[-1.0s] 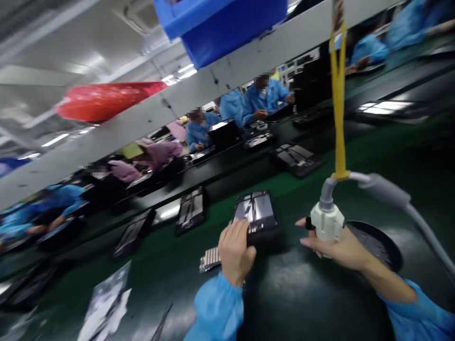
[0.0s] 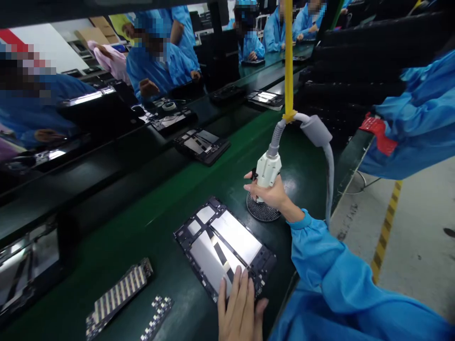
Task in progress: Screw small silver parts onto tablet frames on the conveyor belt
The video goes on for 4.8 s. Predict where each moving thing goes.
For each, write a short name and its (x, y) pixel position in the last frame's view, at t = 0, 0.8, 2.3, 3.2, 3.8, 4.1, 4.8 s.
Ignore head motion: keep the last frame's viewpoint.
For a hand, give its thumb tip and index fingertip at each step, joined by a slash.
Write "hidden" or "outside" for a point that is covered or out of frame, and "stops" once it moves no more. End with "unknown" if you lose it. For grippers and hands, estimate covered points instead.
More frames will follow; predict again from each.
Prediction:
white hanging electric screwdriver: (267, 171) (260, 175) (169, 239) (245, 191) (262, 176) (261, 177) (201, 208)
black tablet frame with silver panels: (224, 248) (226, 258) stops
narrow strip of small silver parts: (154, 319) (154, 319) (154, 319) (166, 308) (175, 299) (175, 290) outside
right hand: (244, 187)/(246, 179) (241, 191)/(243, 183) (143, 284)/(146, 267) (208, 232)/(210, 210) (239, 192)/(242, 185) (238, 195)/(240, 188) (177, 241)/(179, 229)

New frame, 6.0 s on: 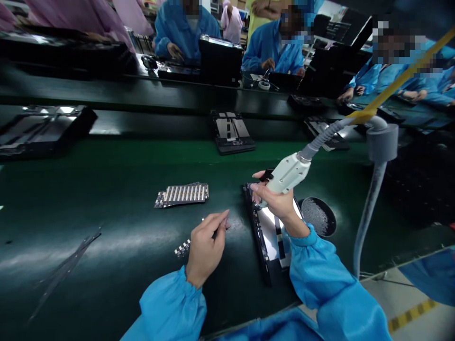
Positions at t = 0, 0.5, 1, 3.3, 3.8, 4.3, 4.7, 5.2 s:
white hanging electric screwdriver: (288, 174) (289, 179) (290, 176) hidden (283, 185) (302, 174) (303, 176) (304, 178)
black tablet frame with silver panels: (232, 131) (232, 131) (232, 131) hidden hidden (283, 242) (284, 246) (271, 252)
left hand: (225, 222)/(232, 212) (220, 225)/(231, 224) (221, 226)/(232, 222) unknown

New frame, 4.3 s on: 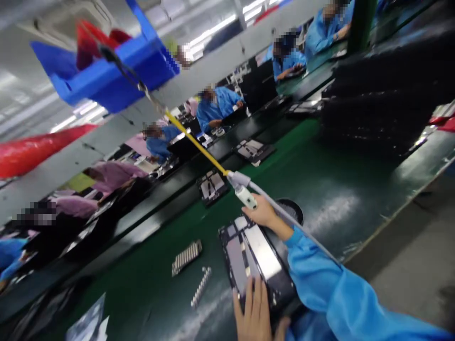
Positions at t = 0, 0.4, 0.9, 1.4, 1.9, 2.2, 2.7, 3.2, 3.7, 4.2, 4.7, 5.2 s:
white hanging electric screwdriver: (245, 196) (246, 197) (250, 197) (250, 196) (275, 179) (273, 180) (272, 181) (277, 184) (247, 208) (217, 228) (217, 233) (216, 234)
black tablet frame with silver panels: (252, 260) (256, 263) (259, 272) (257, 268) (262, 258) stops
left hand: (279, 308)/(270, 281) (271, 304)/(259, 279) (231, 260)/(221, 248) (232, 261)/(221, 248) (238, 251)/(230, 238) (226, 250)/(219, 246) (225, 257)/(222, 259) (234, 251)/(234, 254) (236, 250)/(229, 249) (235, 254)/(230, 250) (234, 254)/(232, 249) (198, 280)/(200, 277)
right hand: (245, 209)/(246, 207) (243, 210)/(248, 208) (243, 211)/(246, 206) (242, 209)/(245, 203) (259, 192)/(262, 187) (257, 193)/(261, 189) (256, 194)/(259, 187) (256, 199)/(258, 191) (223, 234)/(224, 223) (204, 253)/(206, 241) (202, 259)/(207, 246) (200, 258)/(202, 243)

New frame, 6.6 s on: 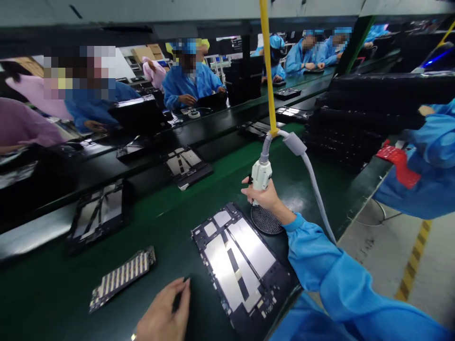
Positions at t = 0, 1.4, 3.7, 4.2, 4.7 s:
white hanging electric screwdriver: (261, 175) (196, 220) hidden (219, 220) (245, 195)
black tablet frame with silver panels: (187, 165) (187, 165) (187, 165) (200, 203) (219, 262)
left hand: (186, 287)/(186, 284) (170, 300)/(172, 282) unknown
right hand: (243, 190)/(245, 183) (168, 254)/(173, 239) unknown

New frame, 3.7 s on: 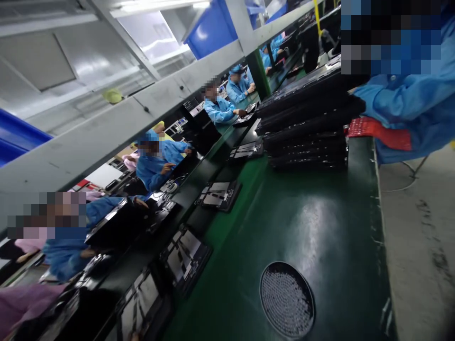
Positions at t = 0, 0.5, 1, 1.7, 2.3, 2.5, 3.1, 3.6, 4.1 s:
white hanging electric screwdriver: hidden outside (235, 313) (262, 258) (259, 262) (257, 261) outside outside outside
black tablet frame with silver panels: (140, 306) outside outside outside outside outside stops

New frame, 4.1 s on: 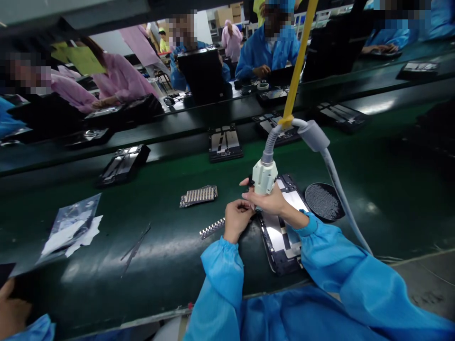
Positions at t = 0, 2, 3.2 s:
white hanging electric screwdriver: (264, 178) (331, 167) (267, 170)
narrow strip of small silver parts: (212, 227) (230, 222) (228, 223)
left hand: (258, 209)/(253, 209) (232, 235)/(226, 228) (240, 226)/(243, 221)
right hand: (243, 195)/(242, 187) (307, 176)/(308, 171) (245, 186)/(245, 179)

